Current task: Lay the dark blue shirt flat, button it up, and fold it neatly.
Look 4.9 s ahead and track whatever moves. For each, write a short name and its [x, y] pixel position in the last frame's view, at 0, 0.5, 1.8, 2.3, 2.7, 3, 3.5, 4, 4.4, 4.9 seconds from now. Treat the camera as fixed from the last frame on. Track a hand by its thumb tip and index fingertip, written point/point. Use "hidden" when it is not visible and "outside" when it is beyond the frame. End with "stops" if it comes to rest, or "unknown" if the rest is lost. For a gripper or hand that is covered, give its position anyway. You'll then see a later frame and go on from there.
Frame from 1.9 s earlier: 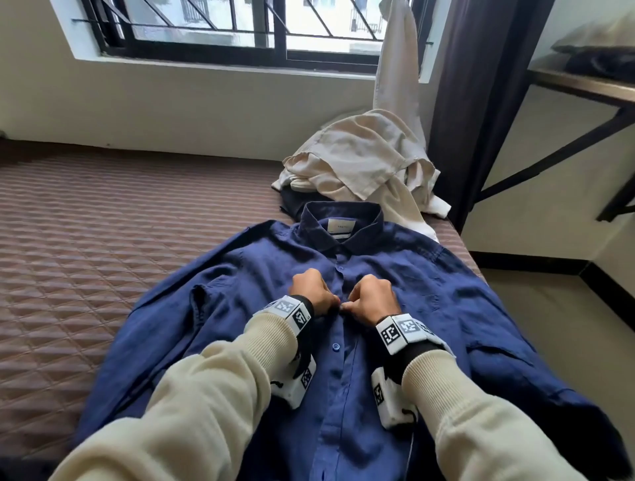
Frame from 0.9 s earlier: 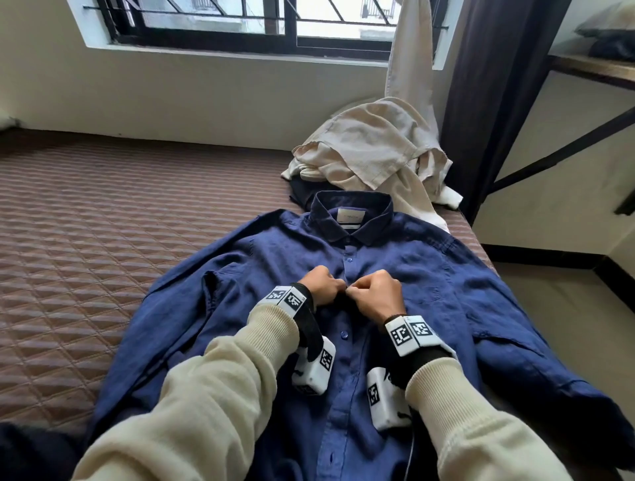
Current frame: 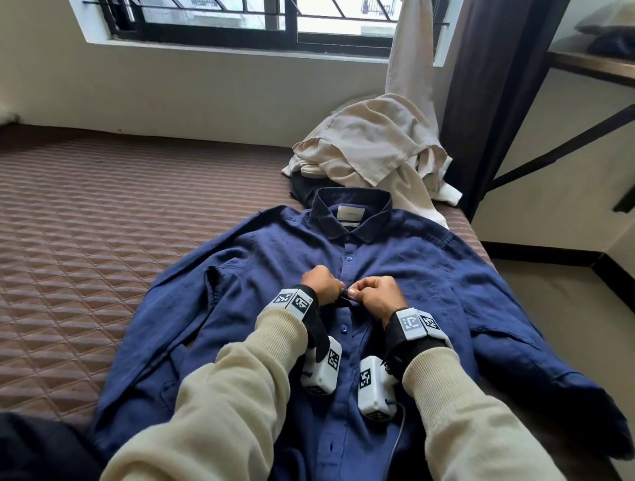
dark blue button-up shirt: [344, 331] [346, 329] [345, 353] [349, 352] [350, 359] [351, 363] [348, 365] [348, 364] [350, 357] [350, 344]
left hand: [340, 283]/[335, 290] [340, 308]/[341, 306] [347, 342]/[341, 349] [351, 343]/[339, 346] [345, 339]/[336, 355] [348, 337]/[345, 354] [343, 338]/[338, 358] [341, 337]/[340, 355] [270, 270]/[269, 279] [250, 252]/[215, 218]
right hand: [348, 295]/[349, 298] [359, 313]/[366, 299] [336, 337]/[351, 329] [348, 351]/[361, 335] [354, 340]/[351, 340] [355, 343]/[352, 353] [343, 347]/[351, 350] [354, 345]/[355, 354] [399, 295]/[403, 286] [445, 269]/[459, 256]

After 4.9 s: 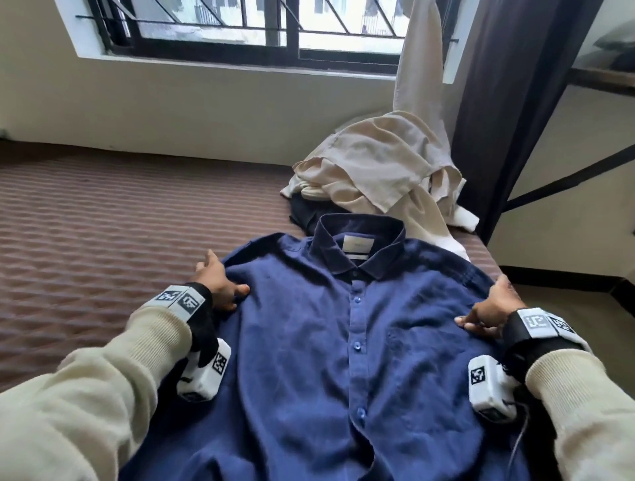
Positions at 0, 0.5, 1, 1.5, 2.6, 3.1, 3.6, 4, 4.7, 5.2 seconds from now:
dark blue button-up shirt: [359, 402] [355, 376] [338, 346] [341, 380] [358, 413] [346, 399] outside [342, 453] [336, 415] [333, 440]
left hand: [242, 288]/[203, 248] [234, 236]/[234, 229] [245, 258]/[238, 220] [209, 382]/[167, 375] [242, 444]/[238, 439] outside/[292, 414] [102, 479]/[130, 450] [95, 385]/[90, 396] [350, 480]/outside [251, 386]/[245, 377]
right hand: [470, 311]/[485, 294] [482, 268]/[480, 261] [438, 302]/[430, 263] [475, 460]/[485, 478] outside outside outside outside outside [521, 471]/[515, 464]

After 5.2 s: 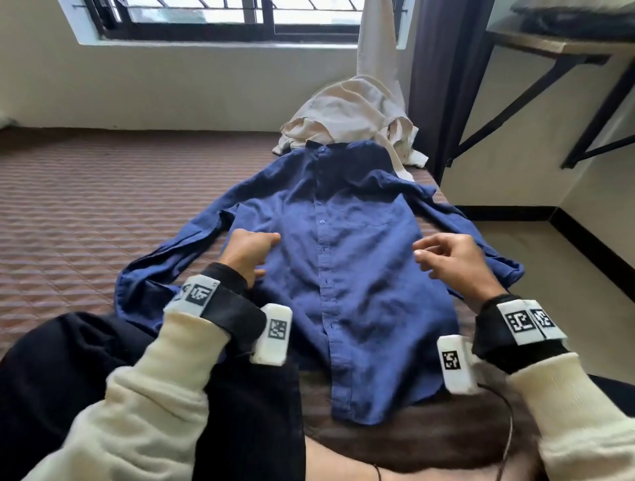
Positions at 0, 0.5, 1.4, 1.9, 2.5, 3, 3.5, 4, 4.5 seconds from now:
left hand: [279, 233]/[274, 235] [241, 245]/[234, 247] [198, 257]/[187, 255] [327, 279]/[325, 256] [326, 269]/[327, 278] [332, 288]/[317, 286] [331, 278]/[331, 284] [339, 272]/[332, 285] [325, 280]/[323, 287]
right hand: [417, 254]/[414, 251] [405, 261]/[421, 256] [474, 291]/[489, 288] [353, 278]/[361, 265] [363, 264]/[360, 263] [345, 285]/[349, 282] [331, 281]/[333, 284] [335, 290]/[339, 287] [330, 285]/[335, 293]

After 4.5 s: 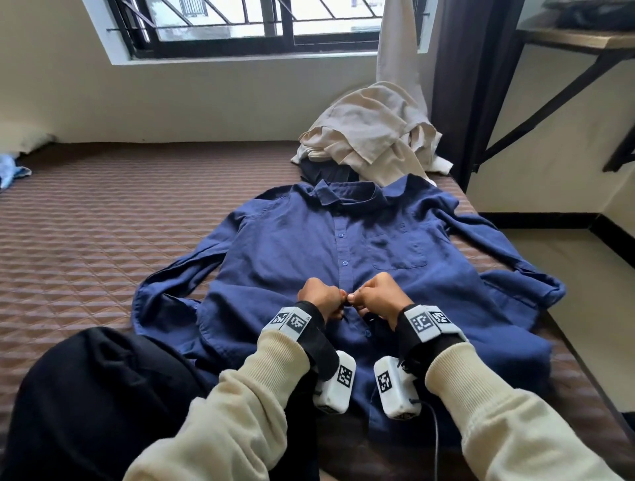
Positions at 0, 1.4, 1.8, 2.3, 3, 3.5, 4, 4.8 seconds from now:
dark blue button-up shirt: [346, 284] [347, 289] [344, 227] [347, 253] [350, 248] [344, 235] [345, 238] [339, 245]
left hand: [342, 295]/[341, 302] [263, 227]/[267, 230] [255, 148]/[254, 129] [247, 263]/[228, 265] [265, 286]/[246, 291] [187, 255]/[174, 273] [307, 273]/[310, 269] [376, 363]/[397, 353]
right hand: [347, 301]/[352, 309] [422, 236]/[431, 236] [448, 159]/[447, 150] [457, 270]/[469, 263] [471, 274]/[484, 289] [490, 304]/[498, 304] [382, 336]/[400, 316] [463, 243]/[467, 235]

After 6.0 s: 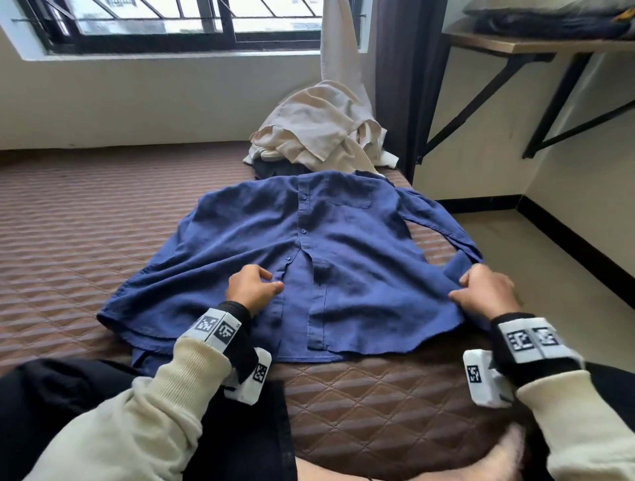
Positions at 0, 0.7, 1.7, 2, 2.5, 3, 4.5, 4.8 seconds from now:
left hand: [282, 284]/[273, 281] [295, 292]/[296, 293] [303, 268]/[294, 271] [303, 268]/[292, 267] [302, 265]/[300, 272] [304, 277]/[300, 276] [295, 311]/[283, 309] [300, 309]/[294, 313]
right hand: [453, 296]/[466, 289] [323, 337]/[322, 331] [307, 269]/[318, 262] [310, 263]/[309, 263] [316, 268]/[306, 275] [302, 276]/[302, 273] [305, 315]/[322, 300] [310, 313]/[305, 310]

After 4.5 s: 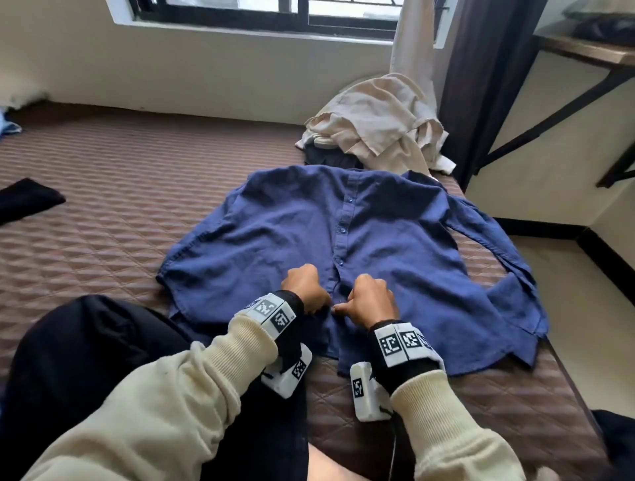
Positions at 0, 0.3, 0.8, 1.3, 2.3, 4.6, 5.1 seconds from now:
dark blue button-up shirt: [342, 243] [341, 244] [341, 246] [341, 245] [341, 244] [347, 251] [351, 274]
left hand: [327, 300]/[315, 296] [332, 300]/[327, 302] [336, 284]/[331, 300] [328, 293]/[330, 302] [333, 294]/[330, 286] unknown
right hand: [335, 306]/[354, 295] [342, 305]/[337, 302] [332, 292]/[330, 304] [337, 308]/[340, 310] [336, 300]/[340, 302] [482, 243]/[501, 258] [480, 280]/[503, 288]

